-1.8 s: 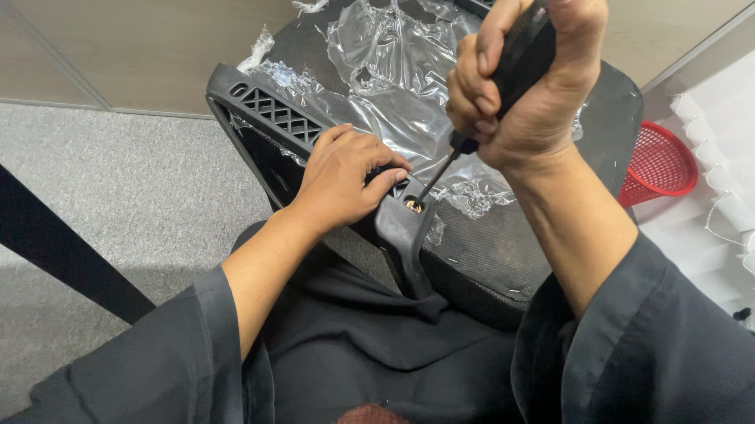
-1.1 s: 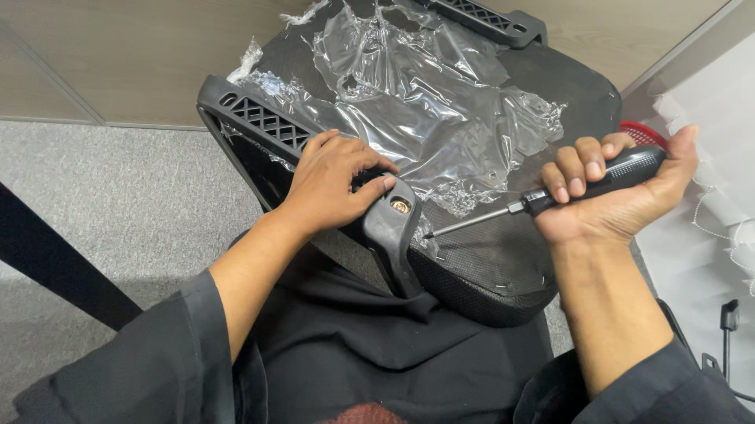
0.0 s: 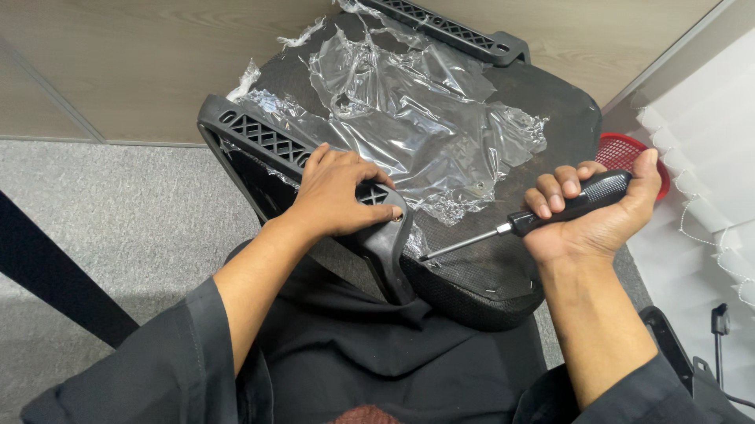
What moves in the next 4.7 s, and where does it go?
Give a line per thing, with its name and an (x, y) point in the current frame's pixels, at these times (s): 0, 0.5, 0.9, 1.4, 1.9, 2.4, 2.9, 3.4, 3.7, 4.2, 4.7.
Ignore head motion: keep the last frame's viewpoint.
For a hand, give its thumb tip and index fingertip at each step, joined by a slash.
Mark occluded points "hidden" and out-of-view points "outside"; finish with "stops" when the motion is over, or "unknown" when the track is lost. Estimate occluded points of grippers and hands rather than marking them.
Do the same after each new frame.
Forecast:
black-handled screwdriver: (540, 217) (541, 226) (529, 231) (547, 172) (428, 183) (435, 217) (428, 234) (470, 237) (452, 198) (517, 223) (539, 240)
black office chair seat with armrests: (407, 153) (407, 149) (407, 145) (404, 141) (404, 132) (414, 136) (412, 128) (419, 129) (434, 133) (456, 149) (458, 164)
left hand: (399, 221)/(388, 190) (372, 260)/(398, 176) (380, 260)/(402, 170) (386, 258)/(399, 170) (338, 158)/(329, 115) (290, 129)/(270, 106) (285, 133)/(261, 114) (296, 138)/(273, 117) (333, 160)/(308, 125) (409, 208)/(387, 164) (430, 249)/(425, 203)
right hand: (667, 155)/(593, 183) (664, 163)/(594, 186) (649, 169)/(579, 192) (636, 137)/(625, 130) (373, 198)/(385, 157) (371, 242)/(384, 180) (380, 246)/(404, 181) (398, 244)/(413, 183) (441, 242)/(451, 178) (513, 257)/(513, 205) (536, 271)/(533, 225)

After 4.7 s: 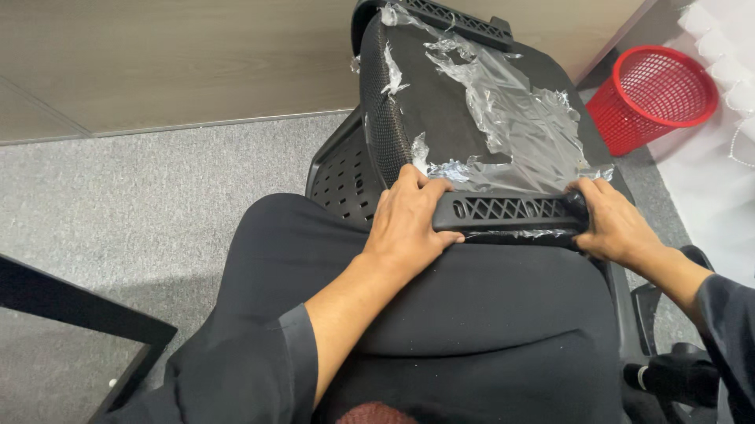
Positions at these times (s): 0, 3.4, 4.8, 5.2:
black-handled screwdriver: (577, 205) (538, 276) (549, 218) (617, 124)
black office chair seat with armrests: (478, 132) (470, 153) (452, 143) (470, 123)
right hand: (576, 240)/(569, 189) (524, 255)/(526, 256) (531, 209)/(540, 219) (720, 63)/(660, 92)

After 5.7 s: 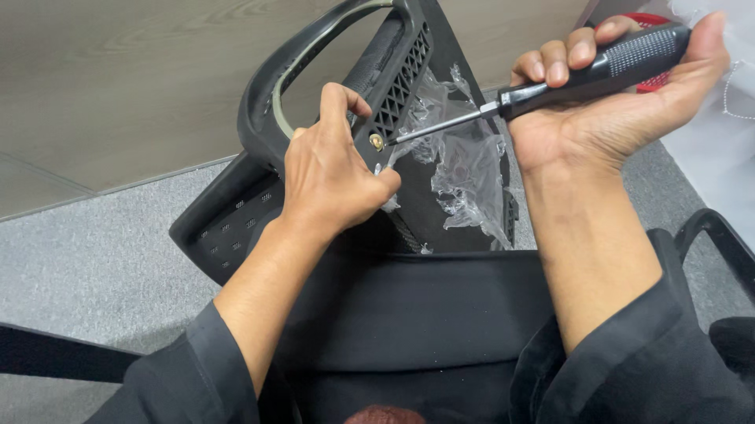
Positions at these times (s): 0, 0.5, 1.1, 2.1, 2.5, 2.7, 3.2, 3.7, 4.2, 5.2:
black-handled screwdriver: (537, 97) (529, 93) (529, 95) (515, 92) (515, 120) (517, 119) (510, 136) (511, 140) (514, 143) (498, 158)
black office chair seat with armrests: (407, 159) (411, 163) (412, 157) (413, 155) (414, 154) (416, 153) (417, 154) (417, 156) (416, 157) (411, 142)
brass screw: (376, 141) (390, 136) (388, 136) (403, 136) (405, 142) (402, 141) (386, 146) (389, 147) (390, 147) (380, 139)
left hand: (377, 173)/(355, 112) (390, 163)/(349, 105) (389, 166)/(353, 111) (386, 156)/(354, 115) (383, 157)/(356, 124) (382, 158)/(356, 122) (373, 158)/(350, 122) (374, 161)/(350, 121) (372, 160)/(351, 122) (340, 149)/(334, 111)
right hand: (743, 29)/(614, 46) (715, 44)/(602, 60) (730, 45)/(599, 70) outside/(652, 30) (713, 19)/(632, 93) (691, 18)/(584, 88) (581, 118)/(553, 115) (574, 106)/(554, 97) (562, 174)/(570, 111) (538, 191)/(527, 139)

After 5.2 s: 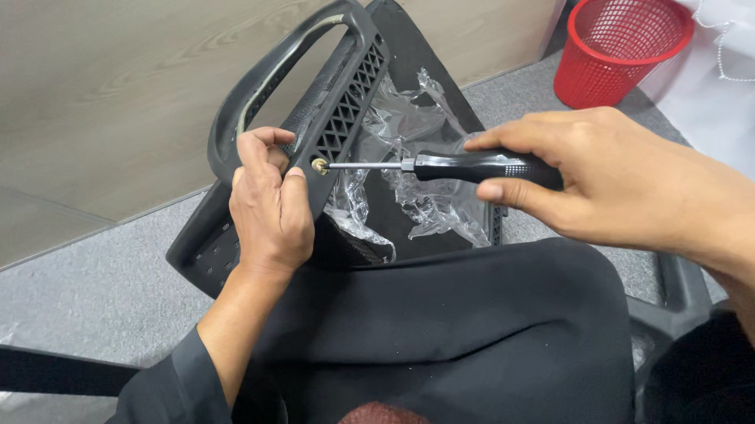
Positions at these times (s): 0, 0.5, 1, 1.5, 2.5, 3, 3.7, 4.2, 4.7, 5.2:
black-handled screwdriver: (446, 167) (431, 156) (434, 169) (434, 162) (429, 139) (449, 131) (450, 130) (445, 136) stops
black office chair seat with armrests: (366, 159) (372, 143) (373, 138) (373, 138) (377, 143) (377, 150) (376, 147) stops
brass screw: (320, 165) (330, 152) (324, 154) (328, 149) hidden hidden (333, 162) (330, 163) stops
left hand: (294, 175)/(285, 139) (294, 173)/(284, 137) (291, 172)/(285, 139) (293, 172)/(286, 141) (337, 170)/(334, 156) (339, 170)/(329, 160) (279, 150)/(270, 124) (279, 150)/(272, 125) (279, 150)/(282, 144) (280, 146)/(283, 141)
right hand: (486, 197)/(474, 144) (492, 176)/(457, 148) (468, 190)/(483, 157) (466, 190)/(469, 157) (477, 132)/(469, 126) (477, 129)/(487, 98) (515, 133)/(538, 55) (520, 130)/(554, 39) (540, 127)/(544, 75) (534, 128)/(571, 91)

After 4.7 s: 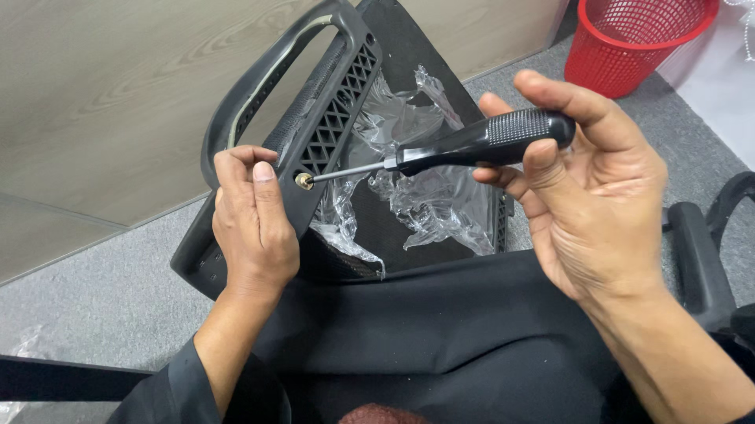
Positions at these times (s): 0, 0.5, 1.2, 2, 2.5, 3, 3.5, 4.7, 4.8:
left hand: (260, 164)/(266, 156) (261, 160)/(267, 153) (265, 163)/(273, 157) (277, 169)/(274, 157) (276, 170)/(275, 157) (275, 170)/(274, 157) (277, 169)/(277, 157) (278, 167)/(284, 161) (278, 167)/(284, 162)
right hand: (530, 142)/(535, 85) (526, 142)/(566, 99) (533, 149)/(558, 116) (543, 150)/(568, 106) (536, 155)/(578, 102) (538, 144)/(564, 114) (535, 139)/(561, 111) (498, 152)/(554, 94) (500, 158)/(543, 99)

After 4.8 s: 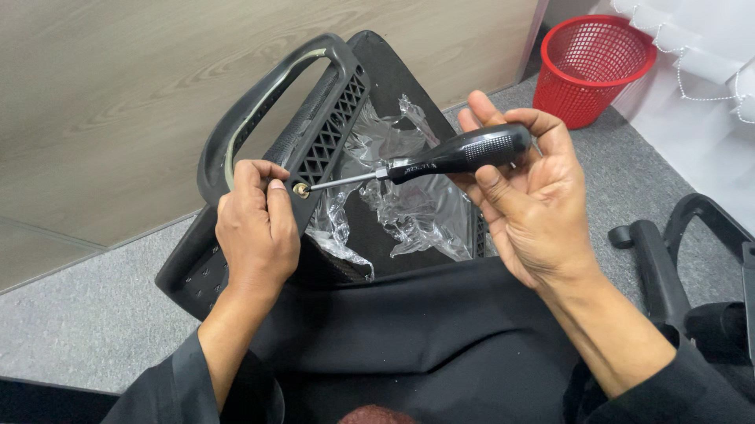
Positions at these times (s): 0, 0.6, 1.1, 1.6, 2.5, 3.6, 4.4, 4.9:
black-handled screwdriver: (416, 166) (415, 158) (413, 162) (413, 162) (445, 173) (406, 154) (412, 160) (414, 170)
right hand: (474, 166)/(507, 116) (478, 139)/(497, 87) (479, 161)/(513, 118) (482, 147)/(514, 126) (523, 114)/(524, 93) (468, 128)/(501, 97) (480, 157)/(475, 114) (476, 158)/(456, 132)

